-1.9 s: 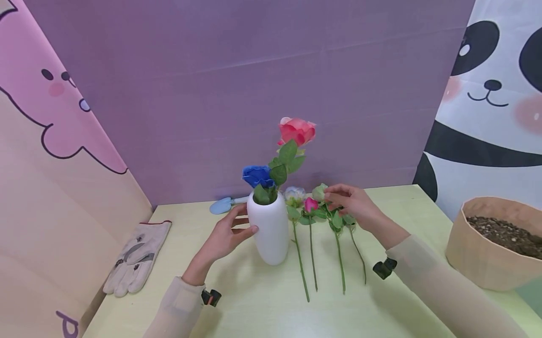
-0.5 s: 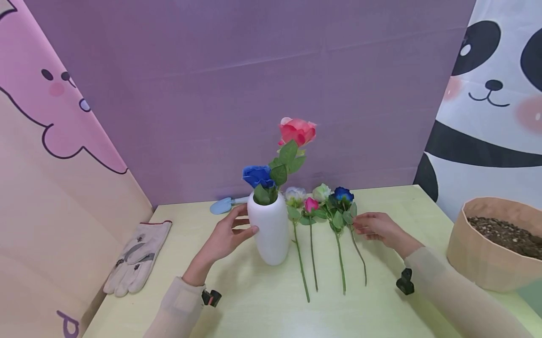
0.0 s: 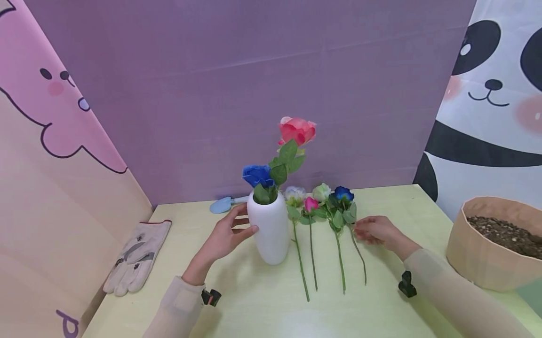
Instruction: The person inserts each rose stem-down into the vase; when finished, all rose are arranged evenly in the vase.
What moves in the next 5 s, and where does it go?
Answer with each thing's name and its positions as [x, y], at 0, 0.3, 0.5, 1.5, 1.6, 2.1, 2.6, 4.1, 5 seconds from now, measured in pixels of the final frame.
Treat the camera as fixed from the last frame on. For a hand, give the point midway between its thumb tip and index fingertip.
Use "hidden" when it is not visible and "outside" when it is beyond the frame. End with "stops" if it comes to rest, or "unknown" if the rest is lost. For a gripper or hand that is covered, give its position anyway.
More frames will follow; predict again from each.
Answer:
blue rose: [343, 197] [343, 197] [343, 197] [349, 196] [350, 196] [359, 187] [355, 181] [357, 167] [370, 153]
right hand: [361, 224] [361, 226] [359, 227] [358, 223] [357, 223] [357, 217] [355, 213] [347, 204] [348, 188]

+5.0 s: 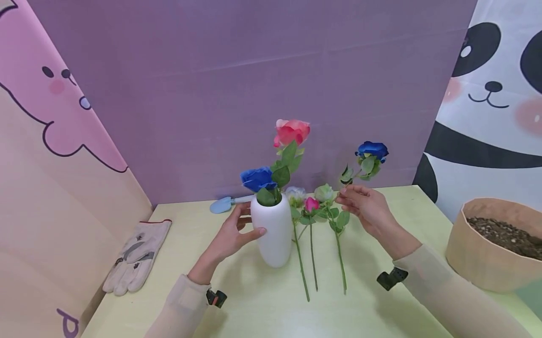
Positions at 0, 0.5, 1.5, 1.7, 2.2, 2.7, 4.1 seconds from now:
blue rose: [371, 154] [382, 144] [402, 142] [396, 138] [368, 137] [362, 139] [363, 131]
right hand: [349, 189] [348, 178] [351, 168] [347, 169] [329, 175] [324, 177] [324, 171]

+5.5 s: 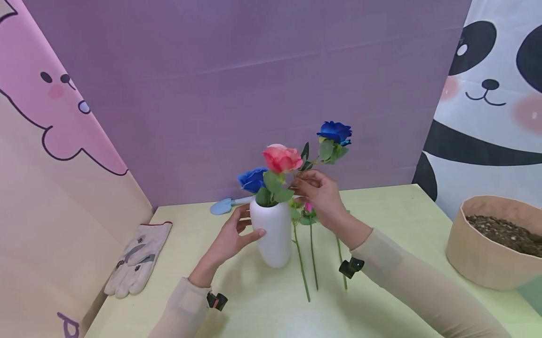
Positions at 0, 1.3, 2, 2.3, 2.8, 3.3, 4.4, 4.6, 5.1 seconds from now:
blue rose: [335, 136] [327, 135] [318, 132] [315, 133] [308, 137] [310, 138] [301, 137] [302, 137] [308, 140]
right hand: [305, 179] [301, 177] [299, 177] [299, 179] [298, 182] [304, 183] [293, 185] [293, 185] [299, 189]

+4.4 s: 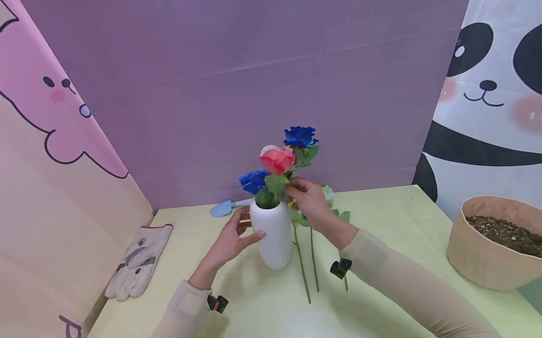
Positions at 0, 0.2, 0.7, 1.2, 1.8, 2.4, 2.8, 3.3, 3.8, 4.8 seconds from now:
blue rose: [301, 140] [301, 140] [307, 142] [291, 134] stops
right hand: [293, 186] [293, 187] [299, 190] [312, 191] [331, 203] [340, 207] [343, 215] [347, 228] [350, 234] [348, 228]

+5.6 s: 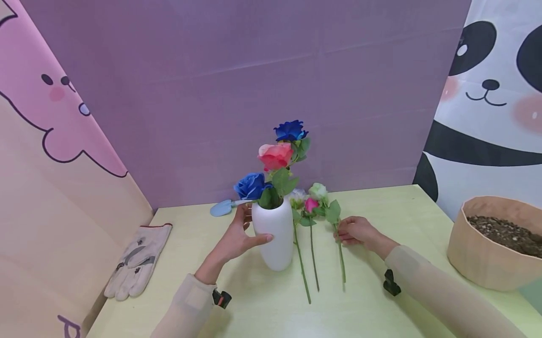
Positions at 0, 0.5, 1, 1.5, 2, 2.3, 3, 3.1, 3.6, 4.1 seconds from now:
pale green rose: [318, 192] [320, 196] [321, 196] [333, 188] [348, 173] [357, 166] [382, 157] [387, 156] [399, 150] [406, 143]
right hand: [346, 224] [341, 228] [339, 228] [339, 220] [343, 209] [345, 204] [352, 193] [354, 192] [356, 184] [357, 175]

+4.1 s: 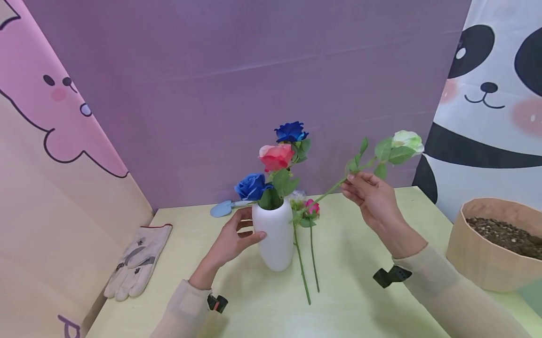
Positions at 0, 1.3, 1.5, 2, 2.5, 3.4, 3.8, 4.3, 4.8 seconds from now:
pale green rose: [405, 145] [381, 124] [372, 124] [358, 125] [349, 119] [325, 121] [306, 126] [323, 132] [310, 134]
right hand: [356, 176] [330, 169] [324, 171] [313, 172] [307, 176] [299, 178] [294, 185] [298, 182] [293, 187]

